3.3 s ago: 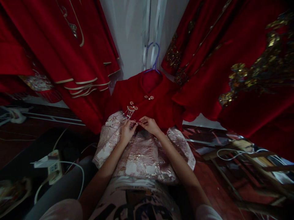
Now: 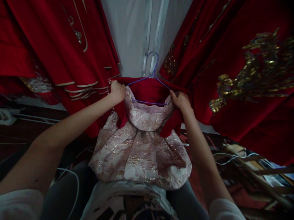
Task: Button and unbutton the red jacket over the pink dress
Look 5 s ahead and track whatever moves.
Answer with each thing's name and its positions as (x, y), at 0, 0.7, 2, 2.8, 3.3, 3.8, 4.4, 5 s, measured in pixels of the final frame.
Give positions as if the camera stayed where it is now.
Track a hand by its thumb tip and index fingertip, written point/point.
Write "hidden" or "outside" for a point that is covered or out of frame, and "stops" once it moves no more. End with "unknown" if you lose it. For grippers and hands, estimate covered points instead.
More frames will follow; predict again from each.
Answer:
red jacket: (149, 93) (119, 115) stops
right hand: (170, 91)/(174, 97) (182, 93)/(181, 93) (190, 102)/(189, 103) (178, 88)/(176, 89) stops

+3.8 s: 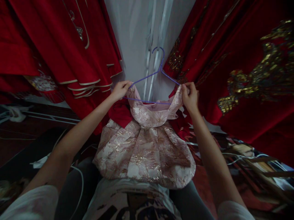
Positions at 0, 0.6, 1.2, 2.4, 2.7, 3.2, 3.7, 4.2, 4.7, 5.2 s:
red jacket: (120, 114) (120, 114) (120, 114) (127, 103) (143, 101) (143, 100) (148, 97) (154, 98) (153, 103) (153, 103)
pink brocade dress: (147, 145) (147, 145) (147, 145) (148, 145) (147, 147) (146, 147) (146, 156) stops
left hand: (131, 82)/(131, 87) (112, 91)/(115, 94) (120, 85)/(122, 89) (131, 80)/(130, 84) (149, 90)/(145, 89) (145, 92)/(143, 91) (147, 91)/(143, 90) (149, 93)/(144, 91) (153, 101)/(154, 96) (152, 111)/(149, 104)
right hand: (184, 86)/(182, 86) (184, 86)/(181, 86) (184, 86)/(181, 87) (182, 88)/(181, 90) (178, 85)/(180, 94) (167, 88)/(169, 93) (194, 91)/(195, 87) (169, 93)/(170, 96) (152, 102)/(153, 103) (154, 109)/(157, 105)

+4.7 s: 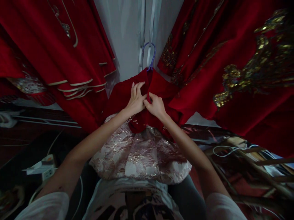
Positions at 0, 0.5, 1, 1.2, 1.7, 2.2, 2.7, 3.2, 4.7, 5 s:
left hand: (148, 99)/(148, 94) (147, 109)/(144, 102) (146, 109)/(148, 106) (148, 107)/(149, 106) (149, 106)/(151, 106) (149, 105)/(150, 107) (150, 105)/(151, 105) (152, 102)/(151, 102) (150, 100)/(149, 100) (150, 102)/(151, 100)
right hand: (146, 100)/(148, 101) (148, 107)/(152, 103) (152, 104)/(151, 101) (152, 105)/(150, 101) (150, 105)/(151, 98) (151, 105)/(150, 99) (151, 103)/(151, 98) (154, 100)/(153, 95) stops

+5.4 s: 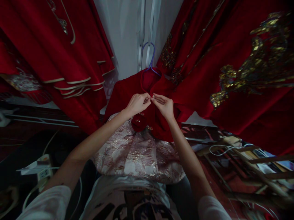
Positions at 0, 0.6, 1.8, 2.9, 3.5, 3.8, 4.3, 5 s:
left hand: (150, 101)/(150, 101) (151, 102)/(152, 101) (152, 102)/(152, 100) (154, 98)/(155, 100) (149, 100)/(145, 103) (129, 101)/(129, 102) (134, 104)/(134, 105) (135, 104)/(135, 105)
right hand: (152, 99)/(152, 94) (154, 99)/(153, 95) (153, 100)/(152, 94) (172, 112)/(170, 109) (167, 117)/(169, 113) (165, 124)/(164, 115) (140, 113)/(140, 109) (141, 108)/(138, 106)

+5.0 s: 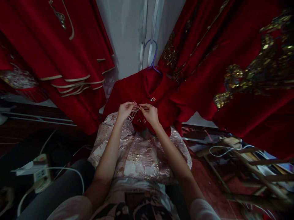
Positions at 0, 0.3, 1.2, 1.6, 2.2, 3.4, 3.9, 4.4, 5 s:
left hand: (136, 104)/(136, 104) (138, 105)/(138, 105) (134, 107)/(135, 105) (134, 121)/(137, 118) (138, 128)/(144, 122) (137, 123)/(136, 124) (137, 124)/(135, 125) (137, 124)/(136, 123) (137, 125)/(138, 123)
right hand: (142, 108)/(139, 106) (142, 108)/(139, 106) (140, 109)/(140, 103) (142, 120)/(143, 117) (147, 119)/(147, 118) (141, 120)/(140, 118) (140, 121)/(140, 118) (141, 122)/(140, 119) (147, 117)/(147, 115)

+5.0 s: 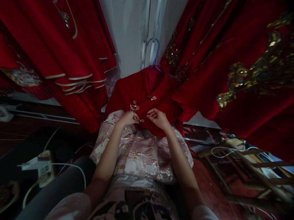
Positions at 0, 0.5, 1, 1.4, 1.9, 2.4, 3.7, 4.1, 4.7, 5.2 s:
red jacket: (147, 101) (147, 101) (147, 101) (147, 101) (147, 102) (147, 102) (150, 101) (150, 101) (150, 85) (148, 96)
pink brocade dress: (142, 153) (142, 153) (142, 153) (142, 153) (142, 153) (142, 153) (142, 153) (142, 153) (142, 153) (145, 141)
left hand: (138, 123)/(139, 121) (140, 123)/(138, 122) (140, 123)/(138, 122) (137, 106)/(138, 108) (135, 106)/(137, 106) (143, 103)/(144, 104) (153, 96)/(154, 98) (145, 99)/(141, 101) (136, 83)/(134, 81) (124, 84)/(123, 87)
right hand: (148, 116)/(148, 114) (144, 122)/(144, 120) (143, 123)/(145, 122) (149, 128)/(150, 126) (149, 128)/(149, 126) (151, 131)/(150, 129) (155, 112)/(155, 110) (145, 87)/(155, 82) (173, 84)/(178, 89) (185, 86)/(184, 87)

